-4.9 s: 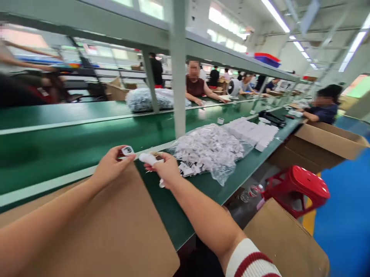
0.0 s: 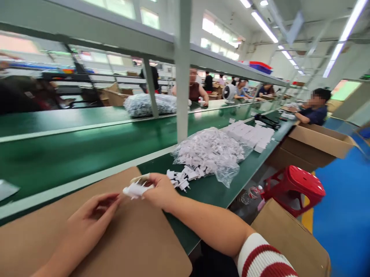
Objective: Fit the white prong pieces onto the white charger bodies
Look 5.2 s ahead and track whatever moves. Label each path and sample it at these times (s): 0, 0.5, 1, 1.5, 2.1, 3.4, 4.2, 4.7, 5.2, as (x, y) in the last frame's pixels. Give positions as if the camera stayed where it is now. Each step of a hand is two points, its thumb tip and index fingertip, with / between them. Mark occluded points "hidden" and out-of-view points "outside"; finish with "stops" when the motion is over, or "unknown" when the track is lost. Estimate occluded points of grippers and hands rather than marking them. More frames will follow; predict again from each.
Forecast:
white charger body: hidden (157, 141) (157, 141) (157, 141) (154, 143) (75, 241) (69, 245) (73, 242) (87, 229)
white prong piece: (132, 192) (120, 187) (110, 204) (132, 209) (134, 210) (66, 242) (48, 251) (63, 244) (86, 221)
left hand: (118, 198)/(115, 196) (116, 205)/(121, 202) (115, 209)/(118, 210) (106, 185)/(109, 192) (162, 143)/(148, 140) (114, 230)/(119, 220) (111, 230)/(119, 224) (112, 230)/(118, 225) (110, 221)/(116, 204)
right hand: (127, 198)/(130, 183) (131, 187)/(131, 177) (128, 198)/(124, 193) (141, 210)/(132, 206) (143, 211)/(134, 206) (119, 218)/(112, 226) (114, 219)/(102, 227) (123, 215)/(112, 225) (112, 217)/(112, 196)

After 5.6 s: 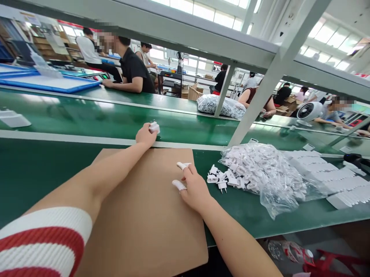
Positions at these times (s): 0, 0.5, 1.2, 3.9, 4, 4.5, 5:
left hand: (158, 133)/(154, 127) (176, 159)/(177, 150) (185, 178)/(187, 175) (183, 181)/(186, 181) (183, 181)/(186, 181) (182, 181)/(186, 182) (172, 163)/(176, 158)
right hand: (176, 181)/(176, 165) (174, 189)/(174, 186) (210, 164)/(208, 159) (227, 166)/(231, 163) (225, 170)/(228, 165) (201, 171)/(198, 167) (187, 165)/(185, 159)

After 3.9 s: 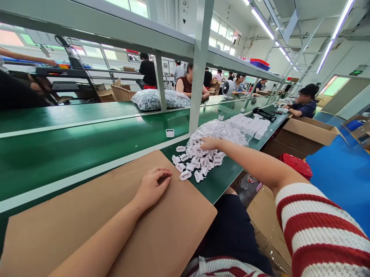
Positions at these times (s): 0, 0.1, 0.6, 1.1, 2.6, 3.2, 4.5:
white charger body: (170, 133) (170, 133) (170, 133) (170, 133) (159, 180) (137, 189) (132, 197)
white prong piece: hidden hidden hidden (160, 156) (161, 162) (139, 176) (134, 196)
left hand: (169, 177)/(171, 176) (169, 177)/(171, 176) (168, 177)/(171, 176) (149, 169)/(149, 162) (159, 198)/(159, 182) (160, 196)/(156, 191) (158, 194)/(154, 197)
right hand: (198, 146)/(199, 143) (198, 149)/(197, 145) (180, 161)/(174, 159) (166, 161)/(159, 159) (161, 164)/(159, 160) (158, 178)/(146, 169) (162, 190)/(152, 193)

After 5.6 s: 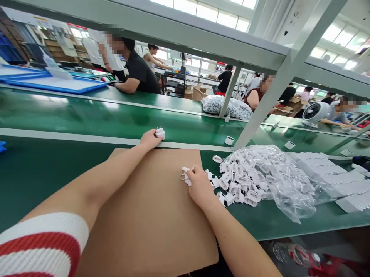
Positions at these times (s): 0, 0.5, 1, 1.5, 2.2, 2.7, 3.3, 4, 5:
white charger body: (160, 135) (76, 134) stops
white charger body: (230, 141) (230, 141) (230, 141) (230, 141) (230, 141) (230, 141) (193, 164) (160, 179) (153, 181)
white prong piece: (160, 131) (116, 130) stops
white prong piece: (186, 175) (185, 172) (180, 169) (182, 167) (181, 168) (190, 165) (200, 162) (168, 180) (163, 182)
left hand: (165, 138)/(160, 134) (175, 162)/(184, 169) (174, 166)/(180, 168) (175, 177)/(179, 166) (174, 180)/(179, 179) (197, 143)/(190, 134) (187, 170)/(190, 159) (179, 191)/(179, 188) (178, 190)/(176, 192)
right hand: (193, 181)/(184, 172) (180, 176)/(188, 168) (177, 178)/(182, 166) (184, 174)/(188, 163) (182, 173)/(188, 162) (191, 166)/(195, 158) (199, 163)/(203, 155) (185, 185)/(181, 187) (184, 182)/(179, 187)

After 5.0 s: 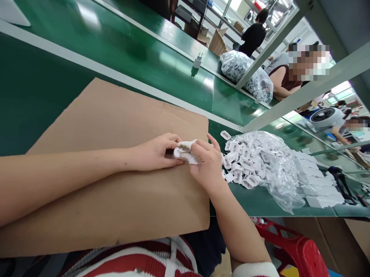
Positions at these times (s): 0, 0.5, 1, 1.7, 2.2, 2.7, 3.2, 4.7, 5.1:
white charger body: (177, 154) (195, 111) (176, 81) (166, 67) stops
white charger body: (314, 138) (314, 138) (314, 138) (314, 138) (314, 138) (314, 138) (314, 138) (191, 150) (189, 150)
white prong piece: (179, 152) (190, 103) (171, 74) (168, 55) stops
white prong piece: hidden hidden (222, 143) (205, 142) (208, 140) (207, 136) (197, 146) (189, 147) (188, 147)
left hand: (185, 160)/(181, 160) (190, 118)/(186, 110) (176, 89)/(168, 68) (204, 144)/(205, 140) (209, 137)/(203, 140) (205, 132)/(200, 136) (213, 107)/(207, 106) (191, 157)/(190, 150) (192, 157)/(189, 150)
right hand: (193, 153)/(186, 157) (221, 144)/(224, 130) (226, 148)/(219, 140) (208, 145)/(208, 135) (215, 142)/(214, 133) (211, 144)/(209, 132) (197, 152)/(198, 145) (199, 152)/(196, 153) (200, 153)/(198, 153)

